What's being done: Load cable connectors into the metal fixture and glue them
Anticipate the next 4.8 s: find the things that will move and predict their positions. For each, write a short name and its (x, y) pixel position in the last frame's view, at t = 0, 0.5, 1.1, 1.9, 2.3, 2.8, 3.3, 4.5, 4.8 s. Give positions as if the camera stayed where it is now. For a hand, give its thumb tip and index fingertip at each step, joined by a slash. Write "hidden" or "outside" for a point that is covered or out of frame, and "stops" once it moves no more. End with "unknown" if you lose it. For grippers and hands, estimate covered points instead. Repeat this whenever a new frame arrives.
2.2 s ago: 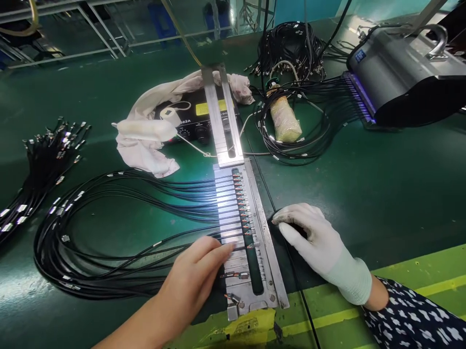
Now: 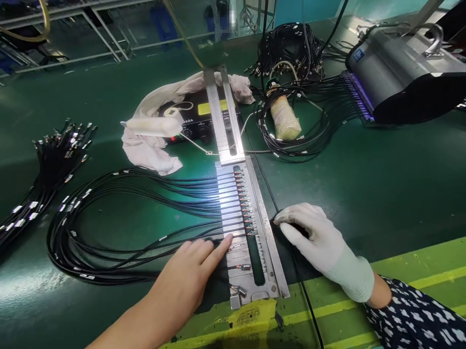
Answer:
black cable with metal connector: (234, 236) (223, 253) (241, 242) (236, 243) (237, 243) (237, 243) (237, 243) hidden hidden
black cable with metal connector: (239, 267) (239, 267) (239, 267) (239, 267) (239, 267) (239, 267) (180, 305) (237, 246) (240, 247)
left hand: (203, 260)/(232, 237) (204, 265)/(208, 261) (219, 250)/(239, 243) (204, 270)/(226, 253) (186, 282)/(194, 277) (192, 285)/(195, 281) (166, 302)/(173, 293) (207, 264)/(233, 248) (208, 267)/(238, 248)
right hand: (284, 224)/(278, 227) (284, 223)/(279, 227) (284, 222)/(279, 226) (288, 229)/(283, 232) (290, 233)/(283, 236) (290, 232)/(285, 236) (291, 232)/(285, 235) (291, 236)/(287, 240) (291, 235)/(288, 240)

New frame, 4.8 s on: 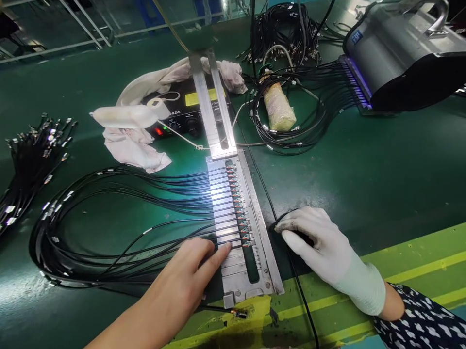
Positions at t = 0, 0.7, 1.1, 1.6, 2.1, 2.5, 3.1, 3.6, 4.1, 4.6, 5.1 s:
black cable with metal connector: hidden hidden hidden (190, 294) (82, 346) (233, 256) stops
black cable with metal connector: hidden hidden hidden (197, 308) (197, 308) (197, 308) (197, 308) (197, 308) (179, 310) (238, 263) (238, 263)
left hand: (199, 268)/(230, 247) (203, 269)/(228, 250) (227, 255)/(247, 243) (164, 302)/(174, 294) outside/(71, 345) (208, 274)/(229, 261) (217, 270)/(231, 259) (197, 286)/(218, 265) (150, 309)/(160, 309) (217, 283)/(235, 267) (218, 283)/(237, 266)
right hand: (285, 231)/(281, 236) (285, 249)/(257, 240) (275, 253)/(264, 239) (276, 246)/(263, 241) (274, 245)/(264, 243) (276, 243)/(265, 242) (275, 240)/(265, 241) (279, 248)/(267, 247) (282, 256)/(270, 254) (281, 252)/(271, 252) (281, 251)/(270, 250)

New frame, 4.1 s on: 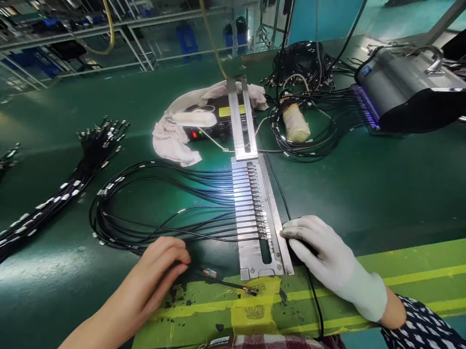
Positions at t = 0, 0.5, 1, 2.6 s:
black cable with metal connector: (205, 271) (254, 244) (255, 242) (251, 244)
black cable with metal connector: (245, 289) (245, 289) (245, 289) (254, 251)
left hand: (185, 264)/(191, 266) (236, 256)/(252, 246) (238, 255)/(254, 244) (216, 261)/(244, 253)

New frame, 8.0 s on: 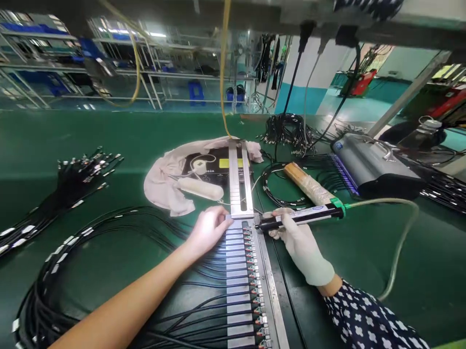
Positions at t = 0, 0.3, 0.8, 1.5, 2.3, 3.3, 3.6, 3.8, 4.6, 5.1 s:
black glue syringe with white label: (306, 215) (314, 238) (304, 241) (304, 240) (305, 240) (305, 240) (304, 239) (303, 238) (308, 247) (308, 245)
right hand: (281, 215)/(274, 216) (272, 233)/(271, 226) (269, 239)/(268, 227) (272, 237)/(268, 228) (268, 238)/(267, 225) (270, 239)/(268, 228) (269, 236)/(267, 226) (267, 235)/(267, 225) (271, 244)/(268, 232) (272, 242)/(269, 232)

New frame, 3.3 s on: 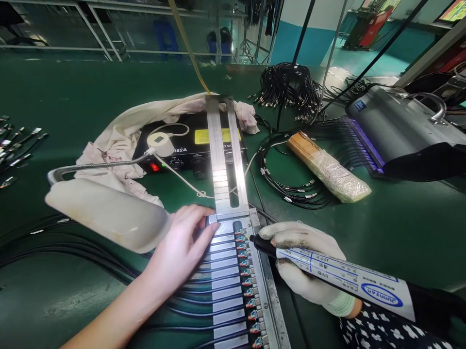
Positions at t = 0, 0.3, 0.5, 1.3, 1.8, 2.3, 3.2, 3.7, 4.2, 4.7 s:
black glue syringe with white label: (342, 274) (340, 273) (338, 272) (350, 289) (349, 287) (351, 288) (352, 287) (366, 292) (356, 296) (361, 302)
right hand: (276, 259)/(274, 249) (274, 254)/(272, 245) (272, 255)/(272, 244) (278, 269)/(275, 256) (280, 266)/(276, 256) (281, 266)/(276, 258) (281, 263)/(276, 256) (288, 269)/(284, 259) (272, 276)/(272, 259) (273, 279)/(273, 262)

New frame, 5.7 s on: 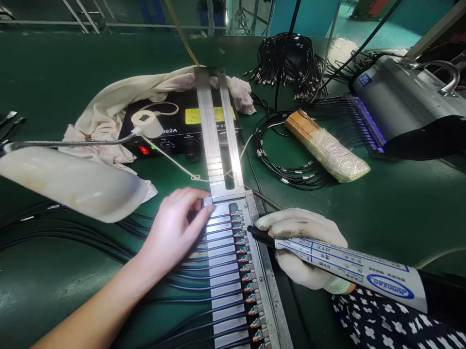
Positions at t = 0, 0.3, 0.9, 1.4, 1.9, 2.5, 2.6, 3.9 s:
black glue syringe with white label: (348, 267) (374, 292) (356, 290) (364, 295) (358, 290) (361, 292) (386, 319) (370, 313)
right hand: (273, 244)/(267, 236) (286, 261)/(281, 248) (280, 265)/(276, 256) (285, 267)/(279, 260) (279, 267)/(275, 254) (283, 268)/(279, 255) (292, 281)/(287, 267) (286, 281)/(282, 270)

